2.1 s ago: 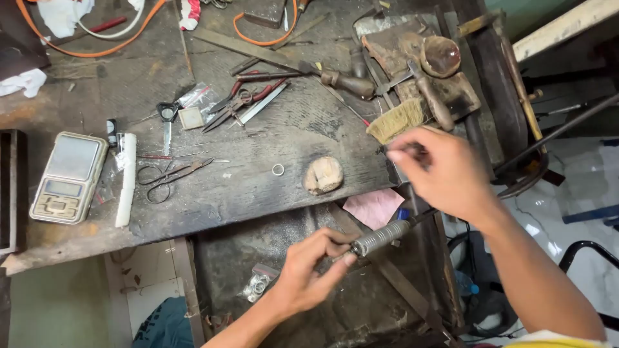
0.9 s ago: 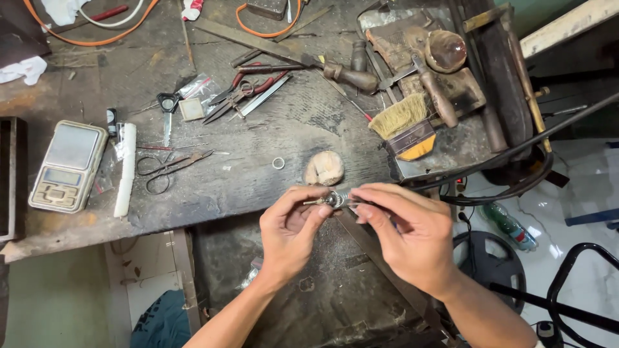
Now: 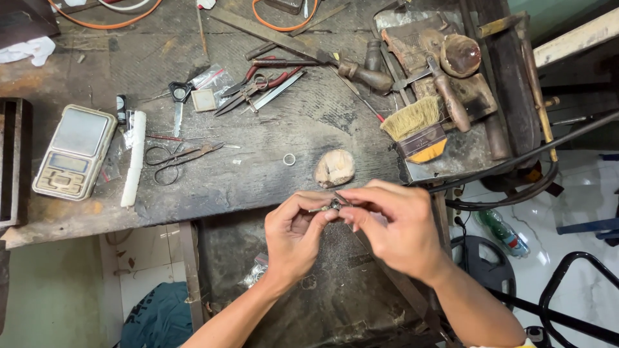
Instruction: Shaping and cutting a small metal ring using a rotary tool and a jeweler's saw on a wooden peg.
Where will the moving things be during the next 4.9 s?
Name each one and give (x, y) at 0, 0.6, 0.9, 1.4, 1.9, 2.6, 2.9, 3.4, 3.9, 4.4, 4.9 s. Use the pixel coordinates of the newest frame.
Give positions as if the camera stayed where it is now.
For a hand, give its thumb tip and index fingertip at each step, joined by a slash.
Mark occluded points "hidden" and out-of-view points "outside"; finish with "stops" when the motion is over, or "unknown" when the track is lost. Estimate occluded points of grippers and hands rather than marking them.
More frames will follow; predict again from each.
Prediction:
silver rotary tool handpiece: (339, 203) (358, 196) (356, 198) (344, 205) (338, 203) (374, 157) (369, 157) (369, 157) (369, 157) (382, 167) (374, 195)
small metal chuck key: (344, 200) (331, 200) (331, 202) (337, 221) hidden hidden hidden hidden hidden hidden hidden
wide brush with yellow base: (417, 131) (412, 129) (404, 105) (351, 36) stops
jeweler's saw: (395, 77) (398, 75) (395, 54) (376, 13) stops
small metal burr bit: (317, 209) (312, 200) (313, 203) (315, 207) (309, 206) (261, 167) (241, 151) stops
thin needle-like drill bit: hidden hidden hidden hidden hidden hidden hidden hidden hidden (284, 165) (339, 207)
left hand: (336, 209)/(328, 209) (324, 201)/(318, 205) (322, 203)/(319, 202) (326, 207)/(326, 207) (320, 208)/(319, 207) (255, 172)/(249, 170) (160, 105)/(149, 83) (154, 95)/(154, 76) (150, 89)/(151, 85) (298, 180)/(295, 152) (351, 227)/(341, 194)
right hand: (347, 204)/(338, 198) (397, 160)/(427, 113) (391, 137)/(406, 85) (343, 190)/(342, 168) (357, 212)/(324, 210) (371, 158)/(374, 140) (367, 158)/(368, 140) (364, 160)/(366, 140) (364, 159)/(366, 139) (365, 170)/(375, 145) (358, 199)/(374, 170)

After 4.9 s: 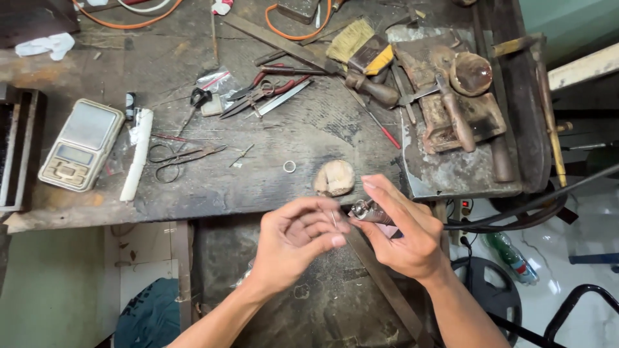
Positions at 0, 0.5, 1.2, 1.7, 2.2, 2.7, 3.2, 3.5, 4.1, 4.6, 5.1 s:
silver rotary tool handpiece: (370, 211) (350, 210) (338, 210) (323, 202) (322, 201) (322, 201) (342, 201) (334, 198) (317, 193) (320, 197) (314, 201)
small metal chuck key: hidden hidden hidden (329, 180) (328, 211) (320, 203) (323, 199) (321, 201) (318, 204) (323, 195) (321, 200)
thin needle-like drill bit: (335, 220) (315, 207) (319, 207) (306, 197) (306, 196) (305, 196) (304, 195) (302, 194) (297, 191) hidden hidden
left hand: (345, 241)/(337, 207) (308, 208)/(314, 193) (314, 206)/(316, 195) (315, 206)/(312, 191) (315, 208)/(303, 206) (311, 205)/(302, 202) (304, 200)/(305, 197) (302, 199)/(305, 196) (305, 200)/(306, 187) (309, 202)/(309, 195) (310, 206)/(309, 200)
right hand: (355, 214)/(372, 186) (331, 219)/(352, 185) (324, 216)/(330, 186) (329, 199)/(313, 180) (352, 199)/(322, 192) (345, 198)/(312, 189) (339, 202)/(318, 187) (323, 204)/(306, 185) (340, 201)/(318, 189) (343, 200)/(328, 191) (331, 209)/(309, 189)

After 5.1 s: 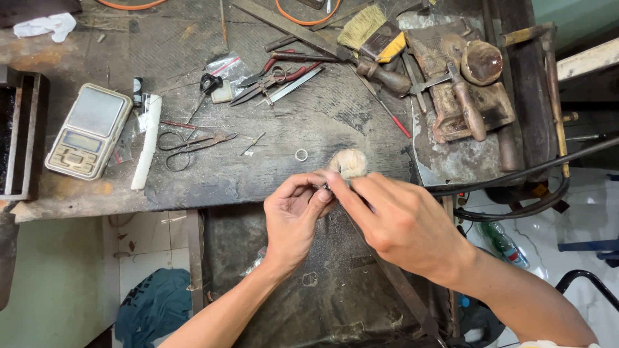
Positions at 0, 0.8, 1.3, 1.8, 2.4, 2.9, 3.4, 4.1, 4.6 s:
silver rotary tool handpiece: (331, 187) (358, 184) (339, 185) (343, 185) (342, 183) (363, 186) (367, 191) (350, 202) (352, 200)
small metal chuck key: (341, 185) (337, 193) (346, 175) (348, 176) (341, 174) (341, 215) (354, 222) (354, 209) (358, 212)
left hand: (327, 192)/(325, 186) (326, 191)/(323, 169) (329, 193)/(323, 183) (328, 192)/(330, 177) (332, 190)/(332, 178) (342, 194)/(334, 170) (340, 201)/(336, 185) (344, 213)/(337, 200) (343, 208)/(337, 199)
right hand: (353, 194)/(331, 174) (338, 212)/(344, 196) (365, 202)/(344, 181) (342, 203)/(345, 185) (347, 176)/(329, 177) (353, 235)/(345, 228) (366, 230)/(365, 220) (359, 218)/(357, 200) (372, 215)/(355, 197)

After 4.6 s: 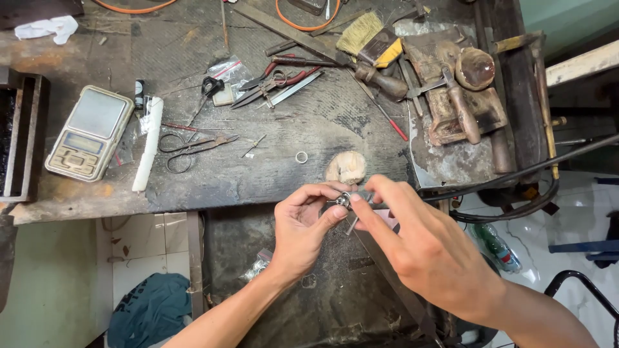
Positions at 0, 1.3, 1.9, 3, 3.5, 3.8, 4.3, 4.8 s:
silver rotary tool handpiece: (353, 200) (352, 203) (354, 204) (375, 210) (380, 157) (379, 151) (387, 158) (387, 158)
small metal chuck key: (360, 212) (360, 203) (361, 203) (401, 162) (363, 128) stops
small silver ring: (301, 158) (301, 158) (301, 158) (301, 158) (301, 158) (320, 169) (349, 207) (364, 217)
left hand: (344, 208)/(338, 199) (350, 215)/(329, 217) (358, 216)/(341, 213) (364, 220)/(344, 212) (306, 167)/(315, 139) (325, 172)/(324, 153) (359, 221)/(354, 204) (374, 224)/(370, 219)
right hand: (373, 215)/(357, 197) (366, 201)/(365, 196) (360, 201)/(364, 208) (395, 164)/(403, 165) (381, 166)/(388, 151) (393, 163)/(395, 142) (437, 283)/(407, 189) (430, 294)/(411, 203)

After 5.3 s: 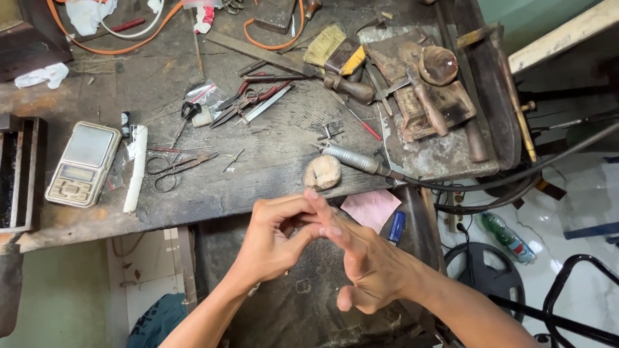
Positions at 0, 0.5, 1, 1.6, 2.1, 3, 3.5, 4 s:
small silver ring: (322, 230) (329, 227) (335, 225) (342, 226) (329, 215) (329, 234) (324, 216) hidden
left hand: (331, 224)/(327, 227) (328, 229)/(328, 215) (338, 227)/(343, 220) (337, 221)/(350, 222) (310, 211)/(335, 210) (321, 236)/(329, 174) (321, 223)/(324, 173) (311, 212)/(316, 194)
right hand: (343, 301)/(329, 228) (352, 318)/(333, 250) (323, 332)/(297, 293) (328, 288)/(301, 310) (305, 284)/(296, 284) (287, 343)/(248, 313) (306, 335)/(264, 299) (308, 274)/(304, 232)

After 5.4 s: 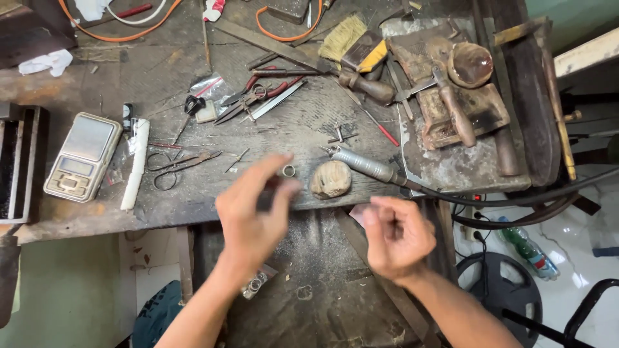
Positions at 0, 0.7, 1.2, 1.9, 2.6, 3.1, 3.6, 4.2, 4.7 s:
small silver ring: (288, 171) (288, 171) (288, 171) (331, 153) (330, 155) (330, 157) (328, 156) (328, 149) (327, 148)
left hand: (301, 179)/(294, 158) (280, 247)/(337, 229) (283, 183)/(282, 160) (330, 160)/(331, 145) (327, 162)/(329, 144) (327, 164)/(331, 147) (328, 164)/(328, 146) (324, 154)/(329, 140) (322, 152)/(329, 141)
right hand: (365, 210)/(371, 203) outside/(268, 324) (368, 187)/(380, 152) (367, 186)/(371, 166) stops

